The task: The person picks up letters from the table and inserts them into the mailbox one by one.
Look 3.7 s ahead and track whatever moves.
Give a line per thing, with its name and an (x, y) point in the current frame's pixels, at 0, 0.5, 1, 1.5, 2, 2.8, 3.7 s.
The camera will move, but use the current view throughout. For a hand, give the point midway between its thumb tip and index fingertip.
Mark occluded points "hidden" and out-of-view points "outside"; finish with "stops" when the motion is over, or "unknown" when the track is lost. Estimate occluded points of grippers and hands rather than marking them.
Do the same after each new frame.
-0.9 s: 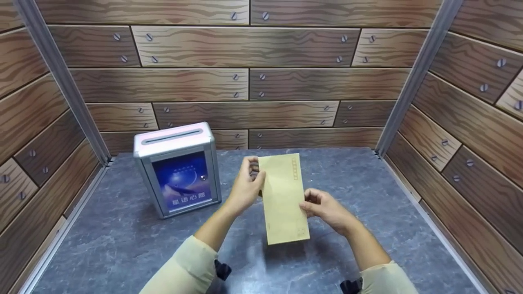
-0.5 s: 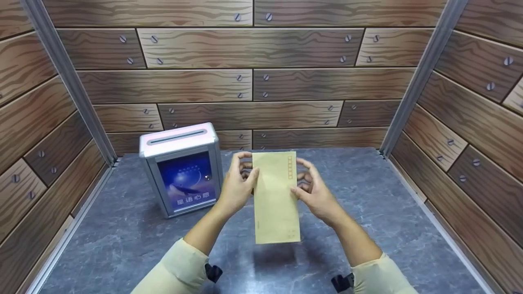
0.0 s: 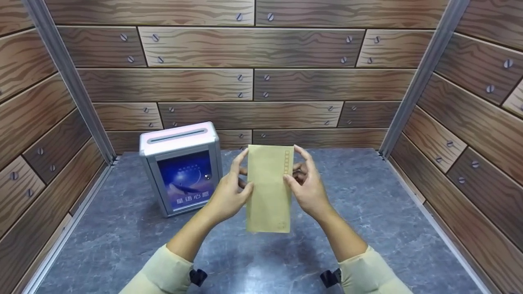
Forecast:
tan paper envelope: (270, 189) (249, 173) (226, 150) (199, 120) (180, 114) (181, 119) (183, 133)
left hand: (259, 169) (237, 159) (210, 142) (182, 117) (163, 116) (169, 119) (172, 137)
right hand: (296, 164) (278, 154) (258, 133) (239, 106) (217, 102) (214, 112) (210, 134)

